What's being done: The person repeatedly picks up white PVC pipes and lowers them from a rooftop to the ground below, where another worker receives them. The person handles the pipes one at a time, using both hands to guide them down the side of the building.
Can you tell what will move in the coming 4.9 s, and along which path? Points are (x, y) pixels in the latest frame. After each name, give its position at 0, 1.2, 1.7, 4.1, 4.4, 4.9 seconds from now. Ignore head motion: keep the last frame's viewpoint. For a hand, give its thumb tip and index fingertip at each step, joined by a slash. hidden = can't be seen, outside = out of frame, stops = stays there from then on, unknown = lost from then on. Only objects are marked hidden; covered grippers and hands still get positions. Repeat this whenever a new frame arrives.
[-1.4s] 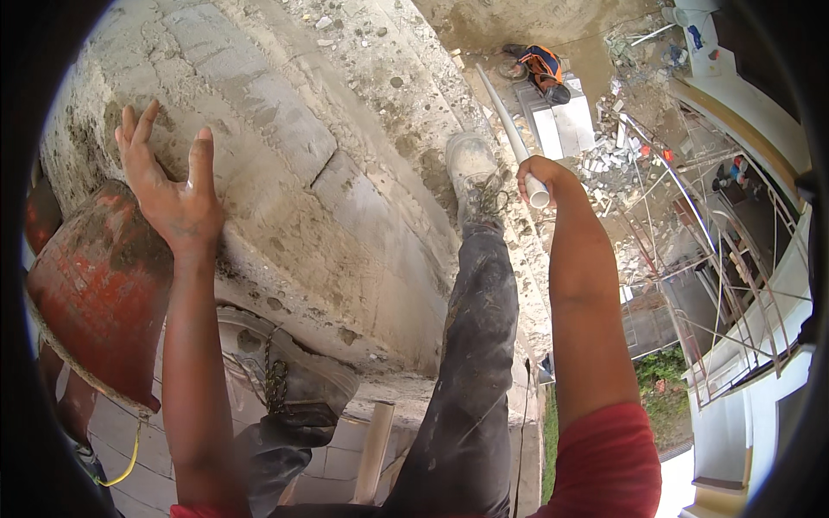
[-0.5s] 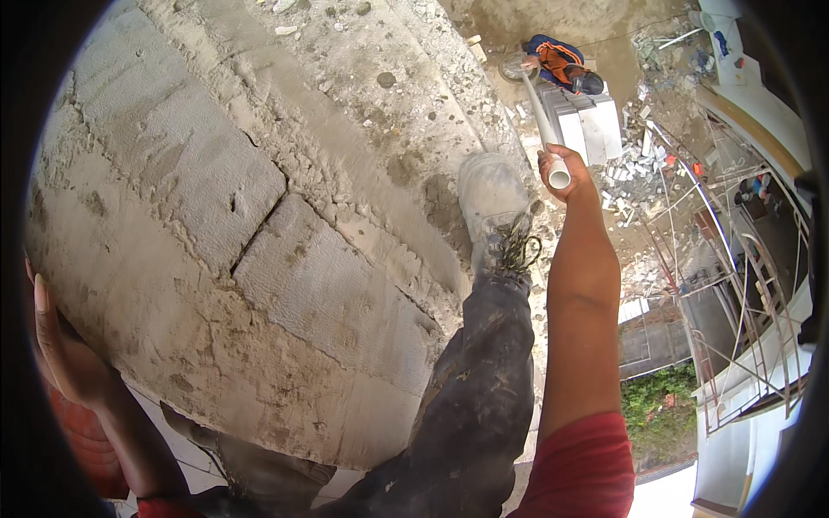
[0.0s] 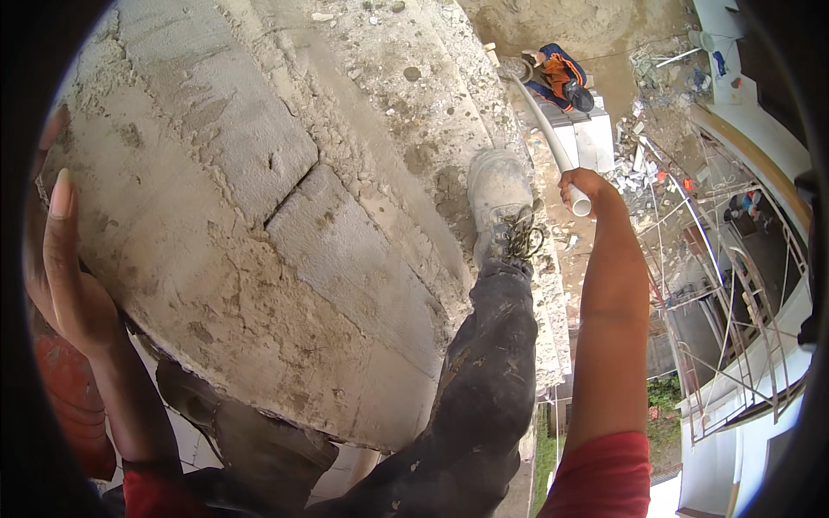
long white PVC pipe: (552, 140) outside hidden hidden hidden hidden
mortar-caked bucket: (514, 69) hidden hidden hidden outside outside
left hand: (51, 201)/(58, 141) outside unknown

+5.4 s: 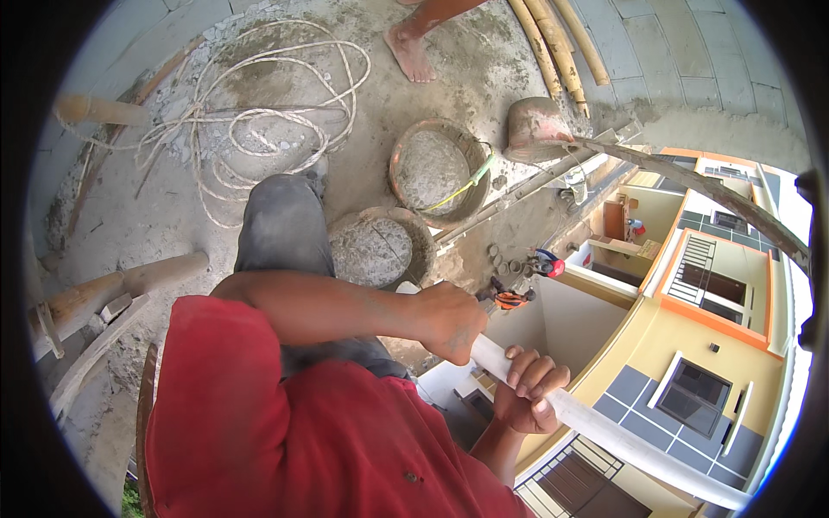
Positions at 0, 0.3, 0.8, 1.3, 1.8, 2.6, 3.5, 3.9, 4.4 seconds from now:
long white PVC pipe: (557, 401) (547, 395) (541, 413) (574, 421) (576, 463) (558, 476) (546, 480) (526, 485) (518, 475)
left hand: (452, 349)/(452, 340) (443, 339)/(450, 330) (410, 334)/(421, 332) (394, 366)/(412, 362) (425, 384)/(439, 367) (450, 368)/(466, 350) (479, 324)/(488, 316) (460, 315)/(473, 312) (408, 282)/(433, 271)
right hand: (539, 402)/(539, 397) (524, 383)/(524, 383) (474, 371)/(475, 369) (556, 427)/(553, 413) (582, 465)/(573, 461) (579, 494)/(572, 486) outside outside outside

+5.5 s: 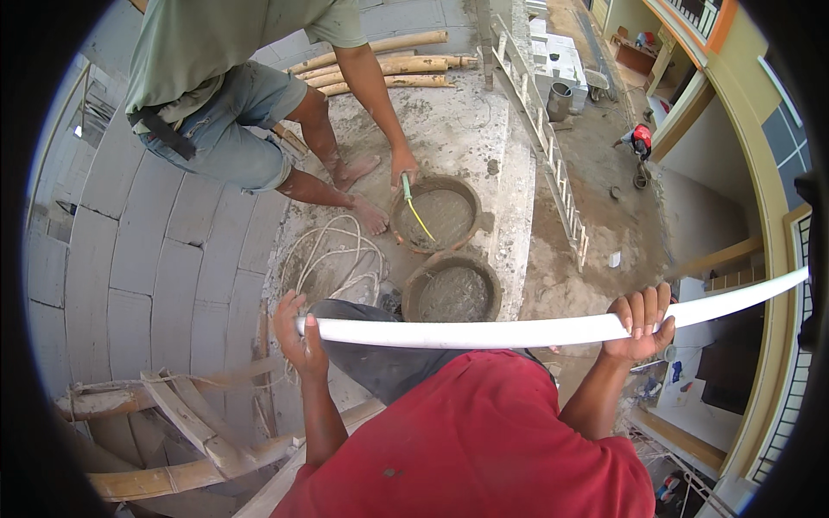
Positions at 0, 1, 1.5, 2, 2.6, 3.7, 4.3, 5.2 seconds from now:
long white PVC pipe: (589, 329) (629, 344) (599, 301) (646, 319) (645, 324) (694, 362) (684, 339) (606, 352)
left hand: (311, 317)/(300, 299) (419, 348)/(402, 287) (471, 444)/(554, 394) (428, 368)/(403, 235) (376, 321)/(375, 276) (325, 348)/(321, 329) (421, 270)/(406, 234) (590, 361)/(599, 346)
right hand: (678, 318)/(664, 318) (726, 362)/(719, 361) (733, 365)/(727, 365) (734, 365)/(728, 363) (740, 353)/(735, 353) (755, 385)/(750, 383) (644, 323)/(651, 331) (608, 371)/(618, 342)

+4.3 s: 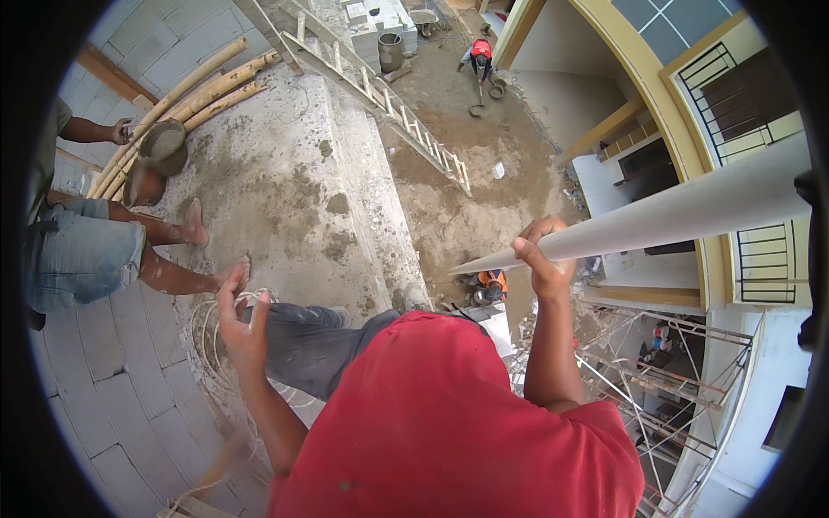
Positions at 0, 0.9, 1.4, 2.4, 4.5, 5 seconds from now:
long white PVC pipe: (576, 241) (493, 288) (464, 303) (444, 282) (431, 296) (432, 298)
mortar-caked bucket: hidden hidden hidden (456, 245) (456, 245) (421, 250)
left hand: (267, 304)/(241, 275) (485, 301)/(488, 282) (475, 342)/(481, 335) (208, 284)/(193, 276) unknown
right hand: (518, 244)/(532, 247) (498, 313)/(500, 274) (487, 341)/(474, 347) (441, 302)/(441, 303) (435, 312)/(434, 315) (438, 314)/(438, 317)

